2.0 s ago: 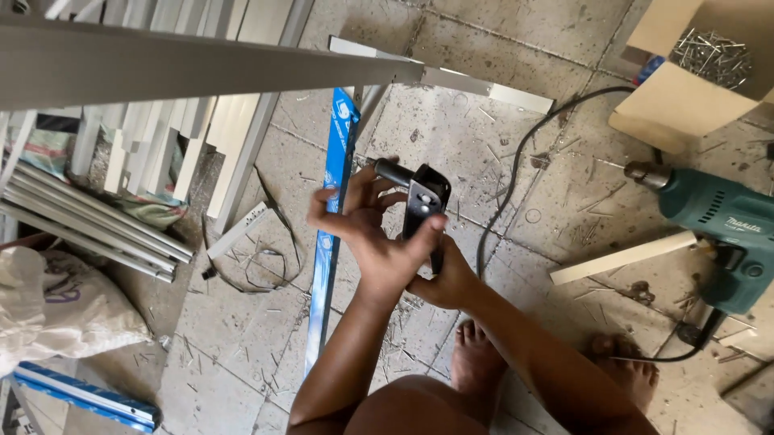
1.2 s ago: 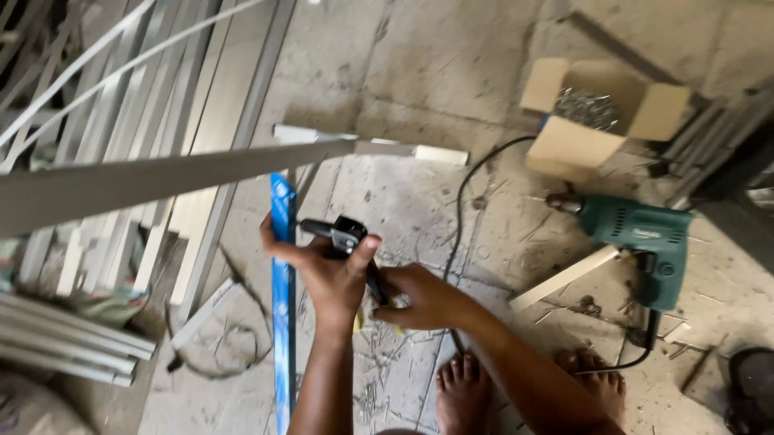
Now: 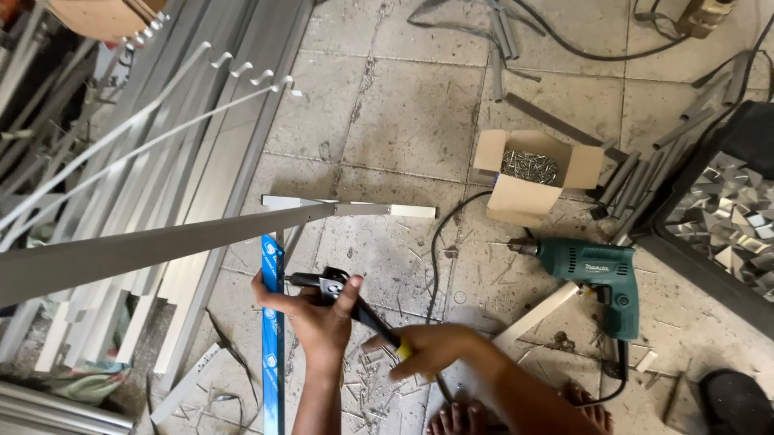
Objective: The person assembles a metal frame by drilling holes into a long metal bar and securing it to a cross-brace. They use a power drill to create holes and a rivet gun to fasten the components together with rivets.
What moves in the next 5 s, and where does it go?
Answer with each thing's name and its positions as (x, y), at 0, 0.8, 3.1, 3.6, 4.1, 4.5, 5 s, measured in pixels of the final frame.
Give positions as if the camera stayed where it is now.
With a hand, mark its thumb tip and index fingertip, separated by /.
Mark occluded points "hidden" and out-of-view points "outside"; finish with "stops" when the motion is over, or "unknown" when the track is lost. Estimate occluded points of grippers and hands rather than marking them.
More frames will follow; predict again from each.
black hand rivet gun with yellow grips: (351, 306) (345, 309) hidden hidden (482, 382) (475, 385) (395, 301)
small silver rivet: hidden hidden hidden (485, 290) (421, 294) (379, 297) (334, 300)
right hand: (375, 380)/(357, 351) (357, 383)/(340, 359) (530, 166)/(528, 168) (477, 304)/(461, 287) (447, 354)/(444, 350) (448, 359)/(462, 362) (425, 339)/(423, 327)

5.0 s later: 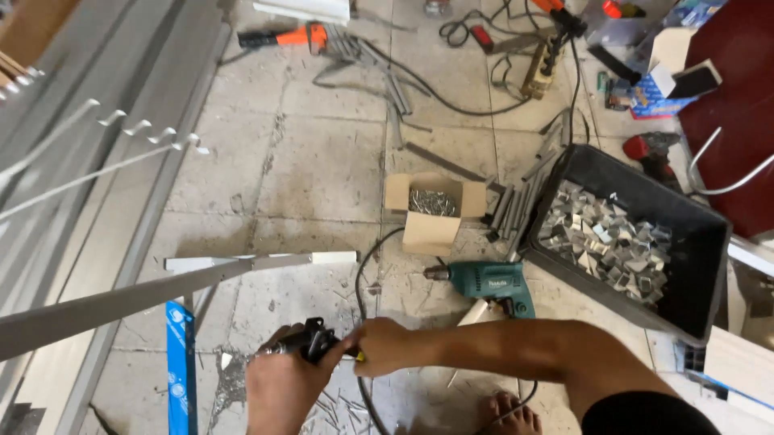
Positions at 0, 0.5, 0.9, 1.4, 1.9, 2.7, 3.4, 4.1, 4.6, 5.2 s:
black hand rivet gun with yellow grips: (321, 343) (316, 350) (290, 322) (284, 314) (280, 311) (273, 309) (288, 302) (273, 308) (284, 307) (317, 346)
small silver rivet: (254, 354) (251, 323) (232, 281) (232, 272) hidden hidden hidden hidden hidden hidden
left hand: (352, 346)/(314, 355) (334, 321)/(314, 337) (251, 290)/(234, 289) (265, 281)/(223, 275) (279, 285)/(232, 287) (285, 271)/(224, 276) (286, 279)/(216, 287) (284, 274)/(212, 284) (287, 272)/(221, 282) (328, 324)/(324, 322)
right hand: (355, 377)/(353, 365) (326, 425)/(311, 403) (276, 394)/(280, 373) (265, 382)/(263, 366) (276, 382)/(267, 365) (267, 376)/(275, 359) (300, 376)/(280, 359) (262, 384)/(268, 365) (277, 381)/(264, 360) (341, 384)/(346, 389)

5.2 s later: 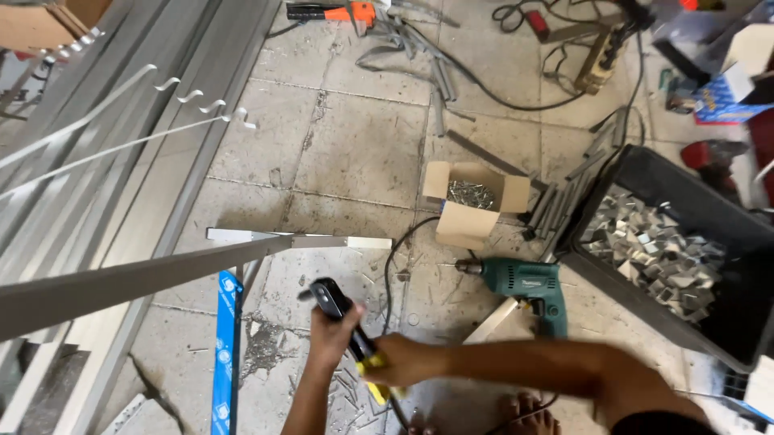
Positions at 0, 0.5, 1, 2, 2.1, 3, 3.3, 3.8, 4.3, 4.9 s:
black hand rivet gun with yellow grips: (348, 326) (420, 370) (419, 390) (459, 390) (456, 389) (405, 339) (385, 315) (340, 333) (332, 298) (319, 296)
small silver rivet: hidden hidden hidden (442, 349) (446, 350) (343, 318) (317, 309) (275, 295) (283, 256) hidden
left hand: (361, 306)/(355, 303) (443, 388)/(427, 371) (421, 417)/(411, 398) (459, 428)/(450, 388) (460, 428)/(446, 393) (420, 324)/(414, 338) (413, 317)/(394, 324) (348, 313)/(346, 329) (293, 258)/(291, 263) (322, 269)/(303, 267)
right hand: (369, 365)/(374, 371) (478, 205)/(473, 211) (467, 197)/(462, 194) (446, 362)/(425, 356) (448, 358)/(422, 353) (443, 392)/(430, 353) (379, 362)/(383, 364) (347, 403)/(330, 379) (318, 360)/(336, 343) (302, 370)/(307, 345)

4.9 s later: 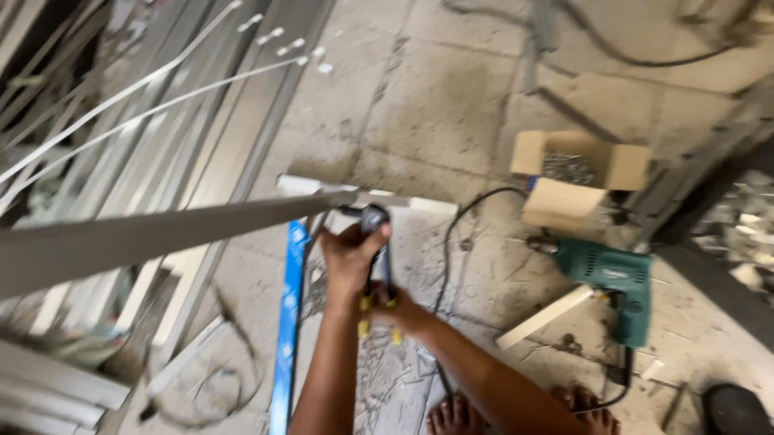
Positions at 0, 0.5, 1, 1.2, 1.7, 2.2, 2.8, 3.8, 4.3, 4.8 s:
black hand rivet gun with yellow grips: (379, 254) (389, 248) (392, 250) (382, 252) (387, 247) (385, 245) (381, 248) (379, 250) (436, 295) (535, 321)
left hand: (386, 228)/(366, 224) (399, 213)/(347, 204) (403, 220)/(350, 208) (396, 209)/(338, 195) (401, 210)/(324, 206) (402, 214)/(332, 204) (401, 213)/(336, 204) (395, 214)/(325, 210) (427, 259)/(429, 274) (528, 278)/(522, 297)
right hand: (356, 320)/(362, 298) (398, 327)/(382, 300) (408, 328)/(386, 298) (356, 310)/(361, 304) (388, 316)/(375, 297) (368, 306)/(365, 299) (358, 294)/(374, 305) (346, 301)/(357, 296) (474, 352)/(489, 355) (571, 392)/(574, 388)

